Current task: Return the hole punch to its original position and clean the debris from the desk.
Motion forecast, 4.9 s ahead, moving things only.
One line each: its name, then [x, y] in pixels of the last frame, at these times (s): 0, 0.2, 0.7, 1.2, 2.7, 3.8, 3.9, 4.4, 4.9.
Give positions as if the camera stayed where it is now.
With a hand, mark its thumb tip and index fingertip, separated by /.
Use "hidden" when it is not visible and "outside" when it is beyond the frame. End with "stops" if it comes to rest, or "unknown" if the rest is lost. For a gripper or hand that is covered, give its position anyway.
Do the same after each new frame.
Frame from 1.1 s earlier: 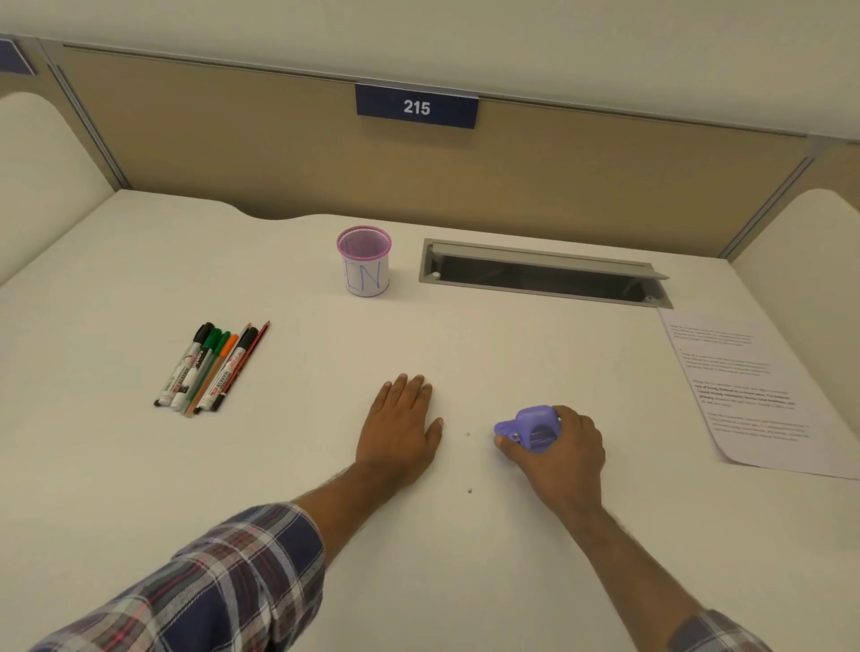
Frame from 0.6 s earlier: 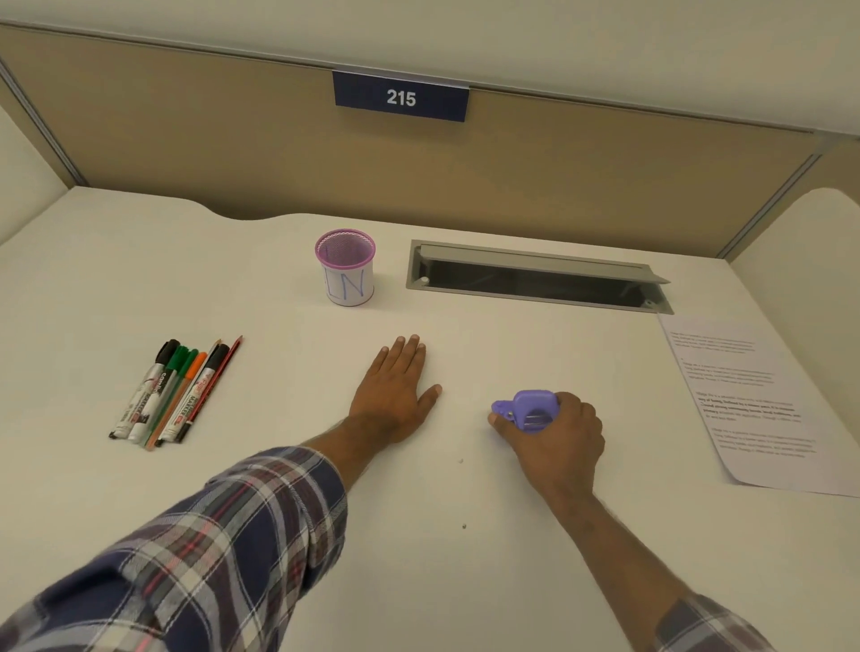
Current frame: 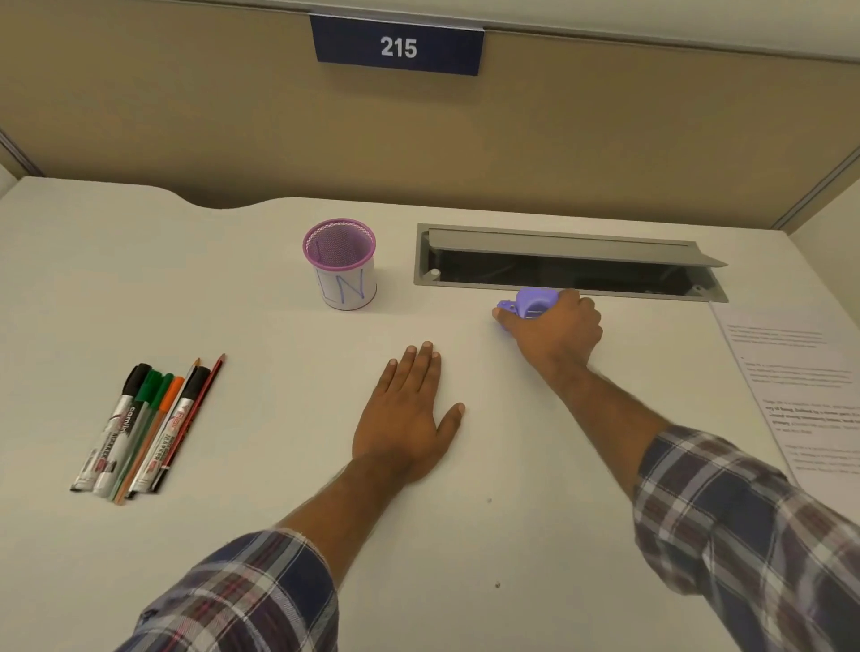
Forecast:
right hand: [500, 306]/[561, 296] [498, 294]/[554, 289] [494, 297]/[568, 282] [510, 459]/[506, 453] [417, 226]/[413, 246] [384, 226]/[384, 233] [415, 249]/[413, 253] [511, 496]/[501, 500] [492, 579]/[488, 580]

